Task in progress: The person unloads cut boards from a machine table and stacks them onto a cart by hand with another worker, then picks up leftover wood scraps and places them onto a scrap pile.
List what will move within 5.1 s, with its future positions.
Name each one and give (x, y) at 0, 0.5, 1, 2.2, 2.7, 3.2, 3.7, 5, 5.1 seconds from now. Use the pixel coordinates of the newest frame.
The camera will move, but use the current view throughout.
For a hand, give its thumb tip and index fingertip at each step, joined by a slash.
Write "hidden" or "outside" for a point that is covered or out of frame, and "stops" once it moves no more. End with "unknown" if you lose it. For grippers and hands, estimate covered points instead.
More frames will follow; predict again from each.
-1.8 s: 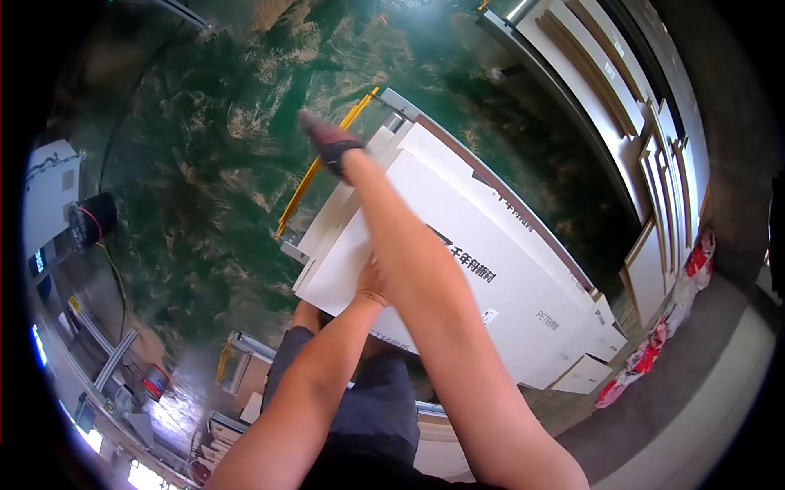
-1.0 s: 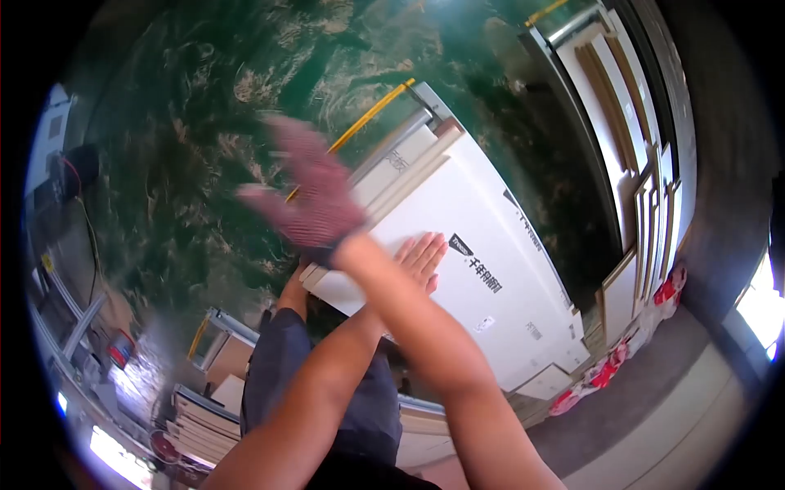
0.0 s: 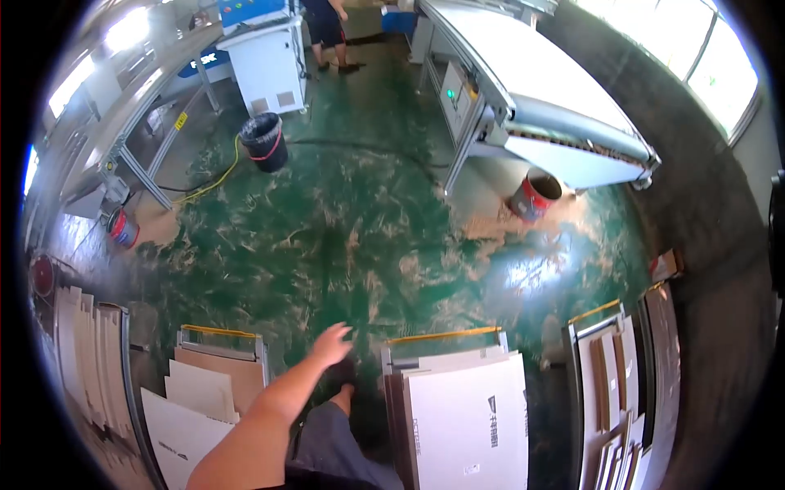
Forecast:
left hand: (348, 346)/(347, 330) (257, 388)/(257, 388) (216, 310)/(218, 312) outside outside outside outside unknown
right hand: (424, 476)/(441, 476) (431, 363)/(446, 362) (371, 299)/(392, 301) (391, 169)/(395, 183) (392, 182)/(393, 192) (447, 179)/(449, 189) (466, 162)/(469, 172) unknown

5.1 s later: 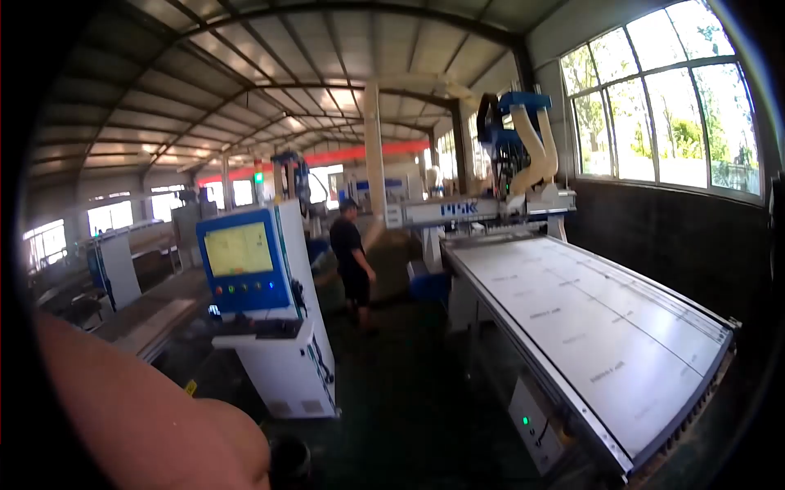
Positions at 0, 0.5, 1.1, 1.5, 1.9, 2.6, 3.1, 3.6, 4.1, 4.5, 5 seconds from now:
long notched wood offcut: hidden hidden (132, 359) (132, 359) (132, 359) (134, 358) (137, 368) (138, 365) (138, 364) (147, 356) (147, 340)
right hand: outside outside outside (218, 472)/(225, 474) (195, 463)/(199, 468) (158, 406)/(163, 410) (122, 343)/(123, 348) (122, 344)/(127, 345) (122, 336)/(127, 332) (133, 328)/(133, 329) (118, 311)/(118, 310)

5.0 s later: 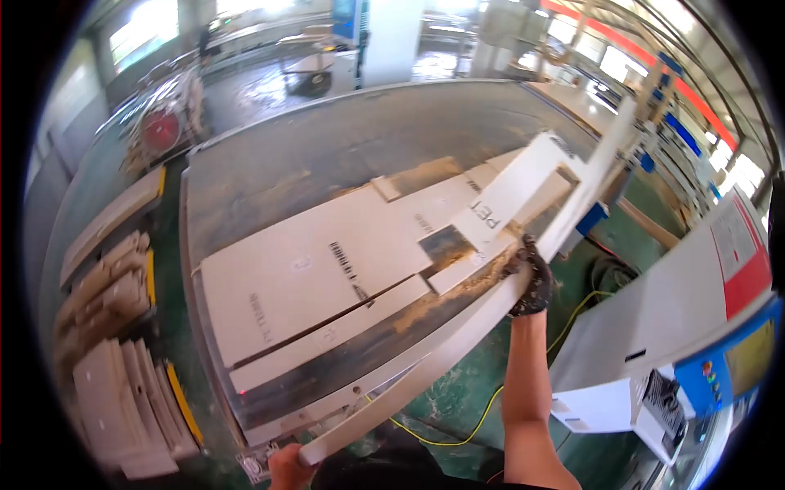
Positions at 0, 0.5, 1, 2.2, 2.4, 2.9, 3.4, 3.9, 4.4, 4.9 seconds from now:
long notched wood offcut: (513, 285) (469, 285) (264, 276) (188, 157) (197, 120) (225, 86) (246, 66) (248, 66) (253, 54) (235, 51)
thin wood strip: hidden hidden hidden hidden hidden hidden hidden (206, 32) (218, 26) (228, 29)
left hand: (313, 459)/(304, 450) outside outside (102, 292)/(99, 289) (98, 239)/(97, 237) (127, 193)/(126, 194) (137, 165)/(136, 168) (176, 65)/(176, 63) (206, 24)/(207, 22) (227, 17)/(228, 18)
right hand: (533, 252)/(526, 237) (424, 279)/(405, 250) (110, 371)/(107, 344) (113, 161)/(118, 156) (125, 139)/(130, 136) (161, 102)/(166, 100) (189, 76)/(192, 76) (204, 71)/(206, 71) (218, 61)/(219, 62) (229, 48)/(232, 47)

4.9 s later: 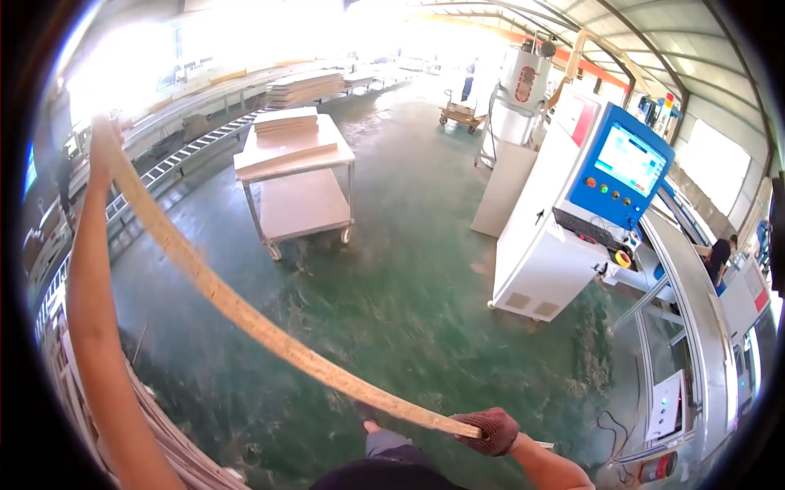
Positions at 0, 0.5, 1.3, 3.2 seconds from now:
long notched wood offcut: (255, 323) (169, 234) (94, 219) hidden
thin wood strip: (145, 218) (155, 189) (72, 290) hidden
left hand: (108, 125)/(112, 128) (82, 151)/(94, 153) (54, 293)/(67, 298) (76, 319)/(88, 323)
right hand: (456, 438)/(448, 420) (276, 255)/(271, 246) (137, 226)/(136, 224) unknown

